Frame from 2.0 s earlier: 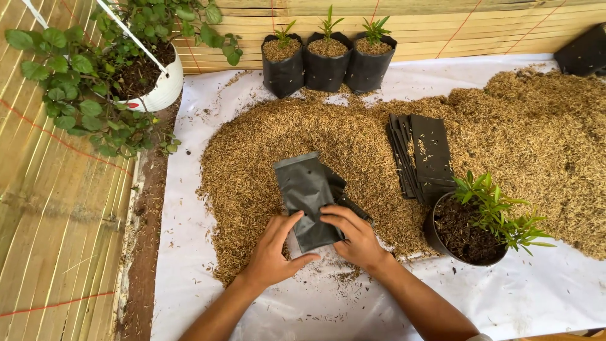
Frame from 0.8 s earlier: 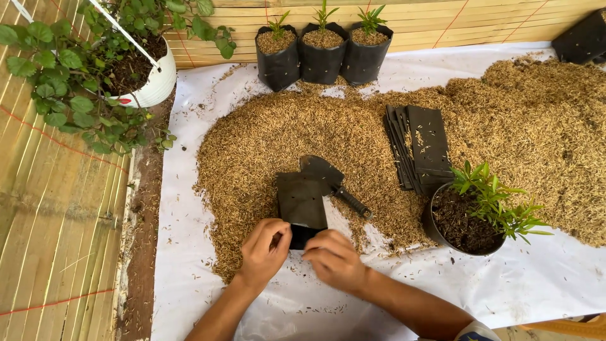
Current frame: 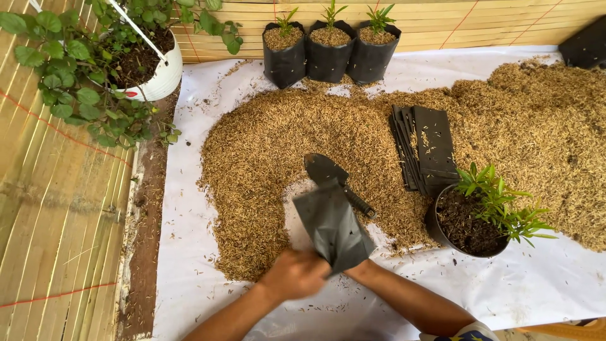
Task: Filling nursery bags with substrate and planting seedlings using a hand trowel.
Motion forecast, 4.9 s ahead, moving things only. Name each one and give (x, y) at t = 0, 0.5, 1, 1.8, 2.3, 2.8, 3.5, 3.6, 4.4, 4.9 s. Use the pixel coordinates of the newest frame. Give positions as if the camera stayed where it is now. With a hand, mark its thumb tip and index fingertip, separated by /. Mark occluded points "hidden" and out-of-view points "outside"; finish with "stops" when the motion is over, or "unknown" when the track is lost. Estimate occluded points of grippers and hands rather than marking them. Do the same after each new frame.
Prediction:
black plastic nursery bag: (332, 227) (330, 242) (335, 239) (331, 255) (338, 243) (338, 225) (328, 214) (327, 226) (312, 231) (310, 221)
left hand: (318, 265)/(321, 275) (298, 238)/(289, 219) (299, 230)/(295, 234) (304, 235)/(302, 241) (302, 235)/(298, 241) (290, 222)/(293, 203) (317, 250)/(329, 239) (304, 243)/(326, 234) (294, 254)/(317, 247) (306, 254)/(310, 256)
right hand: (324, 253)/(330, 260) (349, 250)/(355, 255) (352, 252)/(358, 258) (353, 251)/(360, 258) (336, 246)/(347, 255) (337, 237)/(349, 246) (330, 226)/(329, 231) (327, 234)/(322, 238) (313, 242)/(314, 245) (309, 231)/(309, 239)

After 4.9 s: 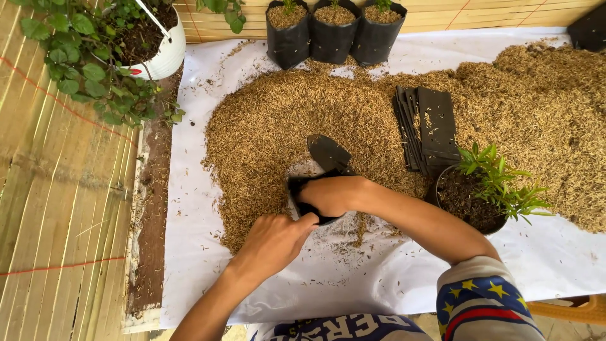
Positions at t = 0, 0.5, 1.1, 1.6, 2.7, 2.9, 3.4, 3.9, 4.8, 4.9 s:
black plastic nursery bag: (314, 198) (313, 206) (307, 207) (325, 219) (259, 211) (248, 209) (194, 203) (154, 197) (241, 203) (253, 203)
black hand trowel: (332, 157) (339, 167) (390, 229) (346, 148) (370, 255) (373, 206) (362, 202) (352, 184) (348, 146) (372, 136)
left hand: (310, 228)/(314, 231) (303, 233)/(296, 226) (286, 215)/(280, 223) (306, 230)/(297, 237) (226, 222)/(222, 234) (215, 227)/(212, 238) (162, 228)/(161, 238) (151, 231)/(149, 240) (219, 233)/(214, 227) (235, 232)/(233, 227)
right hand: (312, 207)/(313, 216) (338, 191)/(356, 177) (413, 256)/(412, 242) (372, 169)/(368, 165) (400, 260)/(391, 262) (399, 221)/(394, 220) (389, 224)/(379, 220) (376, 201)/(378, 196) (372, 165)/(369, 146) (387, 158)/(398, 147)

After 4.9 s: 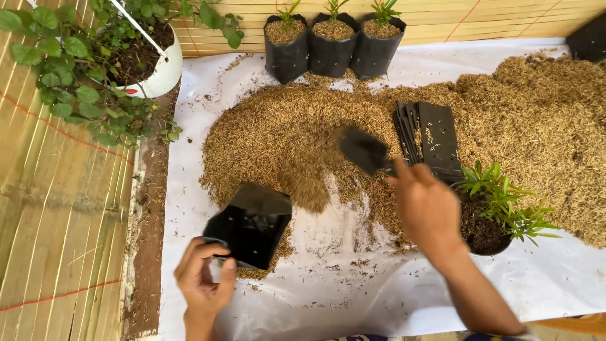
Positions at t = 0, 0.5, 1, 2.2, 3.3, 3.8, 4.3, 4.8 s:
black plastic nursery bag: (249, 226) (323, 242) (319, 253) (315, 252) (278, 247) (269, 281) (303, 272) (315, 264)
black hand trowel: (370, 154) (373, 85) (319, 70) (281, 74) (330, 171) (310, 199) (319, 221) (340, 165)
left hand: (230, 259)/(228, 252) (315, 269)/(304, 264) (304, 274)/(292, 271) (312, 279)/(297, 281) (267, 262)/(261, 277) (255, 308)/(240, 330) (285, 299)/(269, 315) (300, 289)/(285, 302)
right hand: (386, 176)/(397, 165) (394, 88)/(403, 82) (343, 79)/(337, 79) (309, 74)/(300, 61) (360, 180)/(356, 181) (330, 204)/(337, 213) (344, 225)/(341, 230) (362, 187)/(363, 194)

